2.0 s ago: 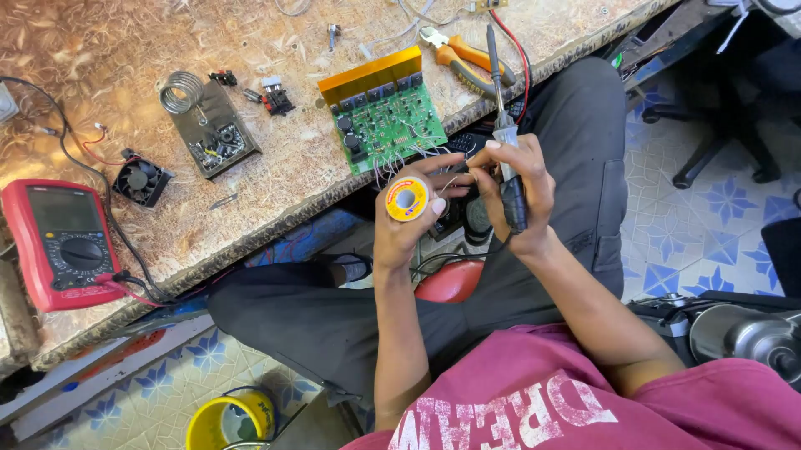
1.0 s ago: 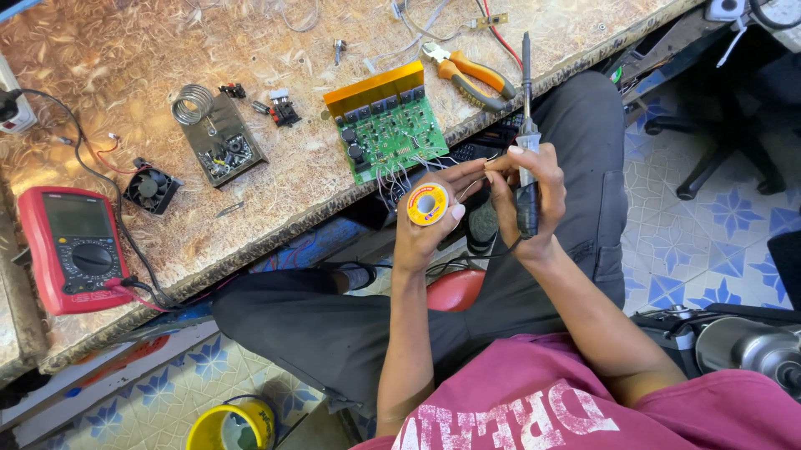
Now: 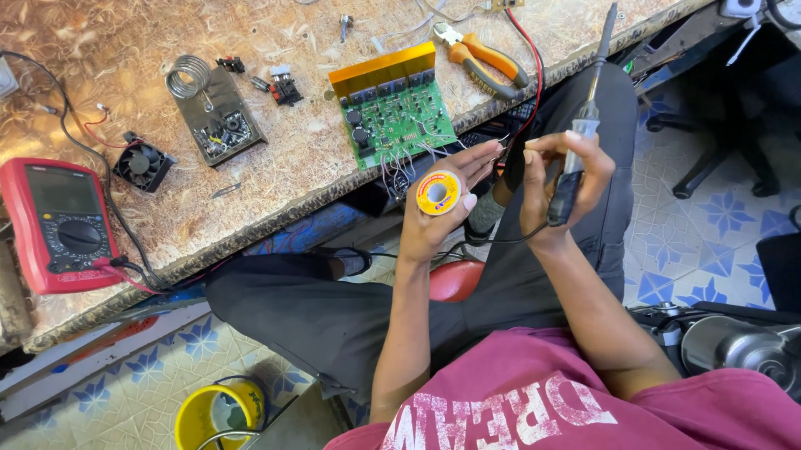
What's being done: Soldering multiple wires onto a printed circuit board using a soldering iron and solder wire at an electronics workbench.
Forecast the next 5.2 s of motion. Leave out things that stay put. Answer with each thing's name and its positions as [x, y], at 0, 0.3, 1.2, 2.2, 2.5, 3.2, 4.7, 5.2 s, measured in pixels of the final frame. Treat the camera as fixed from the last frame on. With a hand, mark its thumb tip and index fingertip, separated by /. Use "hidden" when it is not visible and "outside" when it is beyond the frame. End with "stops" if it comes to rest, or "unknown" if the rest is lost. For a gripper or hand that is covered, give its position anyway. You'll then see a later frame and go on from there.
soldering iron with dark handle: [584, 127] [550, 141] [559, 131] [547, 134] [539, 129] [555, 136] [548, 140] [522, 163]
right hand: [531, 145]/[567, 131] [505, 158]/[521, 156] [510, 156]/[532, 143] [506, 161]/[524, 147] [507, 155]/[520, 139] [505, 153]/[526, 145] [494, 164]/[522, 152] [486, 181]/[498, 182]

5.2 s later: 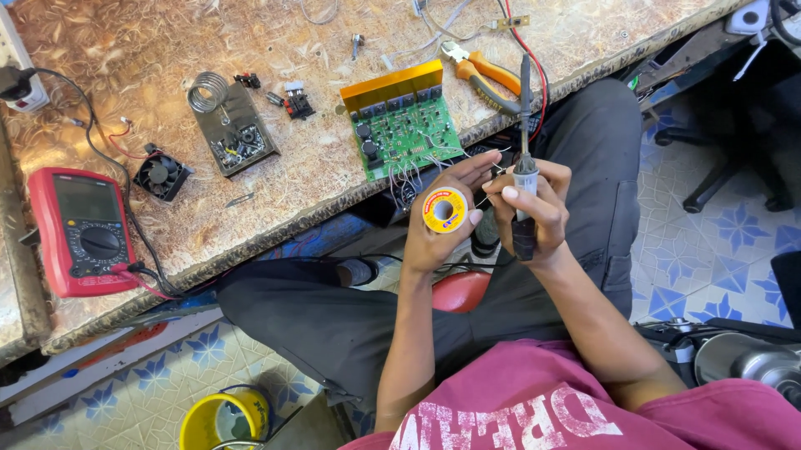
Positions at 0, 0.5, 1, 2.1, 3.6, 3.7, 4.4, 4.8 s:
soldering iron with dark handle: [526, 176] [532, 177] [621, 170] [570, 181] [566, 188] stops
yellow spool of solder wire: [444, 210] [442, 204] [417, 206] [409, 206] stops
bunch of thin white wires: [408, 179] [410, 176] [398, 176] stops
left hand: [485, 214]/[476, 212] [485, 203]/[478, 205] [455, 192]/[452, 195] [447, 188]/[442, 192] stops
right hand: [491, 194]/[502, 195] [496, 191]/[509, 194] [673, 195]/[641, 169] [590, 185]/[588, 181] [588, 193]/[589, 189] stops

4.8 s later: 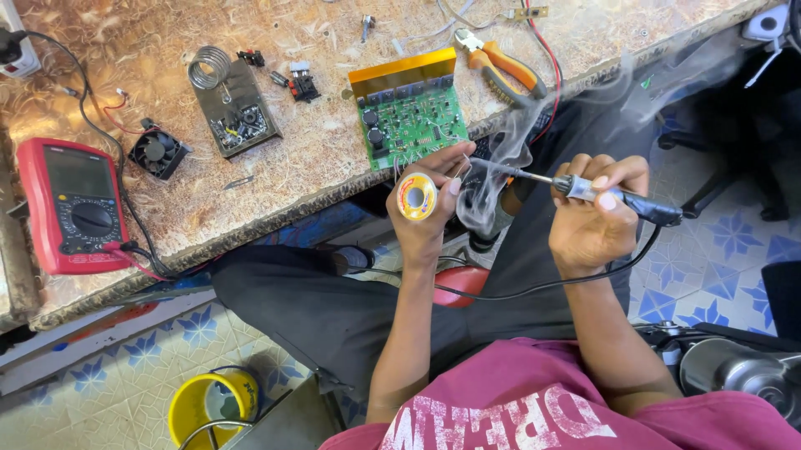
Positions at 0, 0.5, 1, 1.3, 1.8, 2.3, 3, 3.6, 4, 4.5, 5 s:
soldering iron with dark handle: [577, 188] [588, 188] [644, 187] [662, 195] [652, 194] [648, 192] [650, 193] [630, 191] [598, 171] [536, 133] [514, 126]
yellow spool of solder wire: [416, 198] [416, 197] [425, 195] [436, 196] [438, 196] [440, 197] [436, 195] [421, 197] stops
bunch of thin white wires: [403, 161] [450, 171] [494, 179] [504, 188] [506, 187] [508, 189] [504, 188] [486, 176] [479, 179] [466, 164] [442, 157]
left hand: [460, 179]/[449, 185] [461, 180]/[450, 185] [465, 181]/[449, 182] [474, 181]/[463, 180] [475, 182]/[463, 178] [479, 184]/[465, 179] [473, 181]/[462, 181] [458, 185]/[445, 187] [462, 184]/[450, 187] [459, 183]/[449, 187] [467, 189]/[456, 189]
right hand: [599, 198]/[604, 188] [612, 198]/[615, 185] [675, 194]/[653, 185] [696, 199]/[668, 194] [685, 198]/[658, 191] [681, 197]/[654, 190] [682, 197]/[658, 191] [661, 200]/[643, 188] [615, 190]/[604, 172] [523, 158]/[513, 139] [492, 160]/[495, 138]

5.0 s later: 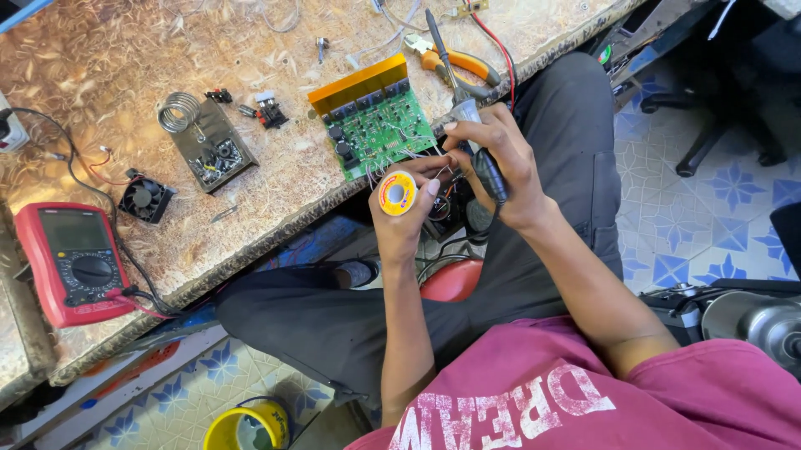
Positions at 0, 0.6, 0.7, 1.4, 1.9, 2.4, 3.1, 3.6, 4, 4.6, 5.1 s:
soldering iron with dark handle: [466, 115] [460, 125] [458, 128] [461, 129] [461, 128] [463, 129] [467, 130] [476, 129] [486, 129] [496, 131] [502, 130]
bunch of thin white wires: [407, 156] [401, 161] [400, 160] [405, 159] [404, 158] [405, 158] [410, 152] [422, 155] [432, 162] [434, 158] [437, 158]
left hand: [437, 182]/[429, 185] [421, 180]/[417, 186] [423, 179]/[419, 186] [420, 181]/[418, 186] [425, 182]/[421, 188] [425, 182]/[421, 187] [427, 180]/[423, 185] [431, 182]/[424, 185] [426, 186]/[420, 169] stops
right hand: [454, 150]/[450, 129] [447, 162]/[443, 142] [446, 164]/[443, 144] [447, 163]/[445, 144] [446, 163]/[444, 143] [448, 163]/[446, 144] [456, 166]/[453, 145] [470, 164]/[458, 146] [491, 170]/[469, 144] [507, 176]/[475, 145] [510, 172]/[479, 143]

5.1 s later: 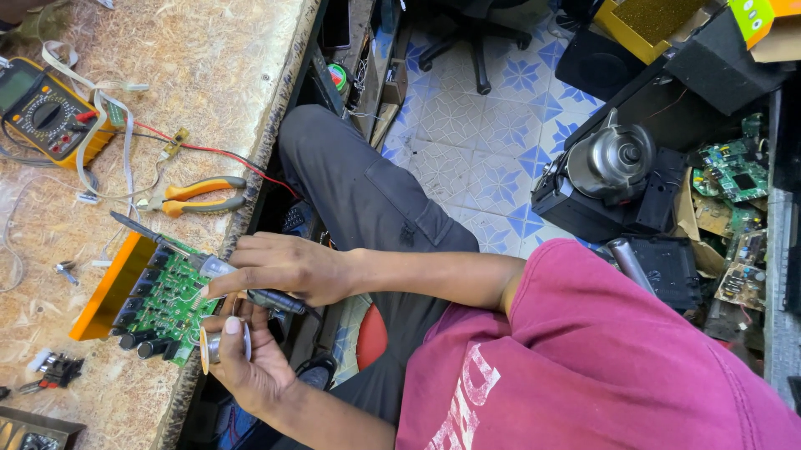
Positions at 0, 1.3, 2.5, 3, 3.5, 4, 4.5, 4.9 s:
soldering iron with dark handle: [217, 267] [235, 254] [302, 253] [300, 248] [311, 235] [294, 224] [296, 220] [297, 218]
yellow spool of solder wire: [215, 347] [206, 362] [189, 372] [200, 369] [209, 363] stops
bunch of thin white wires: [203, 315] [192, 315] [158, 347] [220, 295] [257, 298] [252, 293] stops
left hand: [232, 324]/[218, 312] [234, 329]/[233, 334] [212, 336]/[220, 338] [224, 333]/[224, 339] [232, 331]/[230, 332] stops
right hand: [254, 291]/[208, 291] [252, 297]/[232, 274] [314, 250]/[319, 236] [315, 241]/[319, 233] [327, 224]/[323, 221] [317, 221]/[309, 214] [319, 214]/[309, 208] [321, 211]/[310, 208]

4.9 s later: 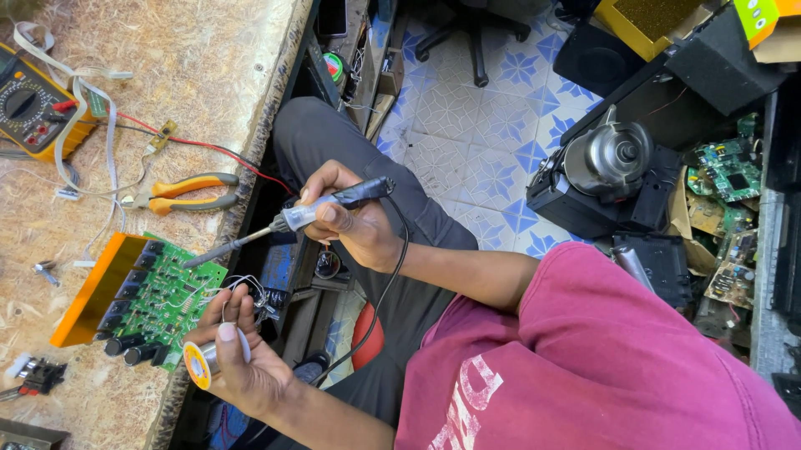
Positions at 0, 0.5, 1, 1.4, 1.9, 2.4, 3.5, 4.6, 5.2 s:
soldering iron with dark handle: [297, 216] [304, 215] [308, 234] [298, 255] [295, 261] [298, 258] stops
yellow spool of solder wire: [206, 361] [205, 366] [192, 372] [186, 379] stops
bunch of thin white wires: [248, 290] [207, 304] [165, 339] [158, 357] [151, 361] [150, 364] [146, 370] stops
left hand: [228, 327]/[226, 328] [230, 330]/[228, 334] [218, 336]/[221, 335] [213, 341]/[220, 341] stops
right hand: [322, 210]/[310, 206] [333, 200]/[315, 198] [319, 219]/[324, 210] [305, 246]/[316, 233] [301, 253]/[313, 239] [305, 250]/[316, 236] stops

